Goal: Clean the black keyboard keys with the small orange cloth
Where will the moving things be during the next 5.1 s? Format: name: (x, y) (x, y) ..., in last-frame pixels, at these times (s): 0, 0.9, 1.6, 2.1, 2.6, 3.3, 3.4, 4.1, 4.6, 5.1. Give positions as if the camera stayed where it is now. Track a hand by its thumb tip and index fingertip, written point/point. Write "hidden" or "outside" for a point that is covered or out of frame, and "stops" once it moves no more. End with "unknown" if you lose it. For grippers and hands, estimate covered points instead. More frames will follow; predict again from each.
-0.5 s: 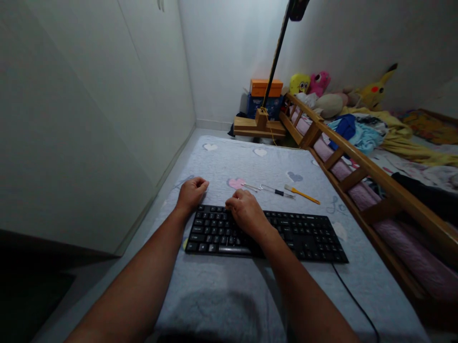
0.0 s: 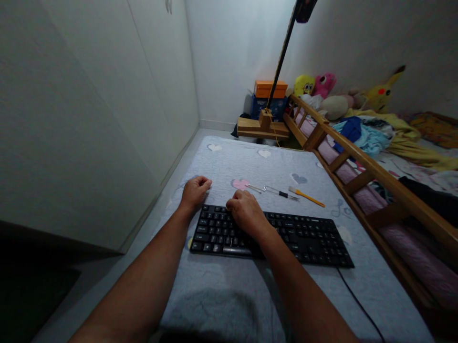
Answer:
small orange cloth: (228, 208) (205, 206) (217, 209) (230, 209) (235, 211) (254, 214) (257, 214) (260, 215) (273, 217) (287, 218)
right hand: (230, 206)/(228, 210) (206, 205)/(204, 208) (219, 207)/(217, 210) (231, 207)/(228, 210) (237, 211)/(235, 213) (258, 212)/(253, 215) (261, 212)/(255, 215) (264, 214)/(258, 217) (278, 216)/(271, 218) (293, 217)/(284, 218)

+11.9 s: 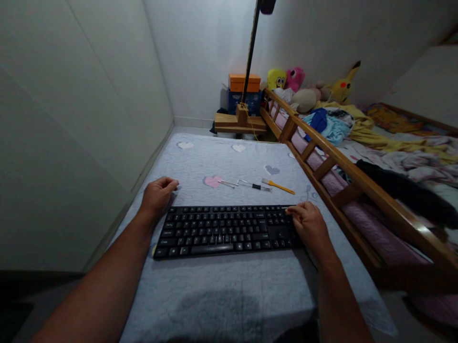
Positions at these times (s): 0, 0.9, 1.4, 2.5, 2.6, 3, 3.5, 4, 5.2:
small orange cloth: (288, 212) (268, 214) (272, 225) (280, 212) (281, 215) (283, 224) (269, 217) (275, 223) (282, 216)
right hand: (293, 214)/(286, 212) (273, 214)/(266, 214) (279, 225)/(270, 226) (285, 212)/(279, 213) (286, 215)/(279, 215) (289, 224)/(280, 224) (274, 217)/(267, 218) (280, 222)/(272, 224) (285, 217)/(279, 217)

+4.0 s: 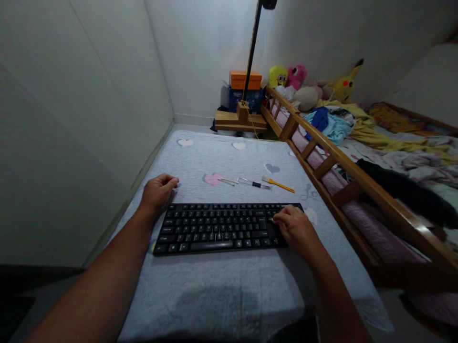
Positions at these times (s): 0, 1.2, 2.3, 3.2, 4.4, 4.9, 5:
small orange cloth: (274, 221) (282, 214) (282, 243) (279, 243) (279, 249) (287, 240) (289, 240)
right hand: (279, 220)/(271, 221) (284, 215)/(278, 215) (290, 243)/(281, 246) (286, 244)/(277, 245) (289, 250)/(279, 252) (293, 242)/(284, 242) (296, 243)/(286, 242)

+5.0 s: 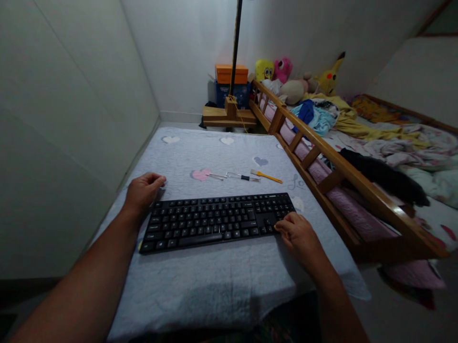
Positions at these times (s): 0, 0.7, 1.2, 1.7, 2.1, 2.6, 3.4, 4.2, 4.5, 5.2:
small orange cloth: (277, 228) (279, 206) (276, 207) (281, 220) (281, 227) (290, 226) (294, 226) (279, 199) (282, 210) (290, 221)
right hand: (284, 230)/(274, 230) (283, 207)/(277, 208) (280, 206)/(274, 207) (286, 221)/(280, 224) (289, 227)/(280, 229) (295, 227)/(288, 230) (299, 227)/(292, 228) (282, 199)/(276, 200) (287, 210)/(280, 210) (293, 220)/(288, 222)

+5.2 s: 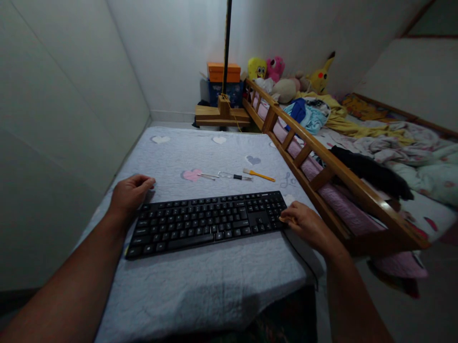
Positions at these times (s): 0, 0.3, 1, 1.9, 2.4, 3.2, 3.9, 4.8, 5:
small orange cloth: (282, 219) (276, 196) (283, 217) (282, 198) (289, 212) (291, 219) (257, 211) (241, 200) (237, 202)
right hand: (285, 218)/(280, 220) (279, 197)/(275, 197) (287, 216)/(282, 218) (284, 197)/(280, 197) (291, 214)/(286, 215) (295, 219)/(290, 221) (261, 212)/(255, 213) (245, 199)/(240, 202) (242, 200)/(236, 203)

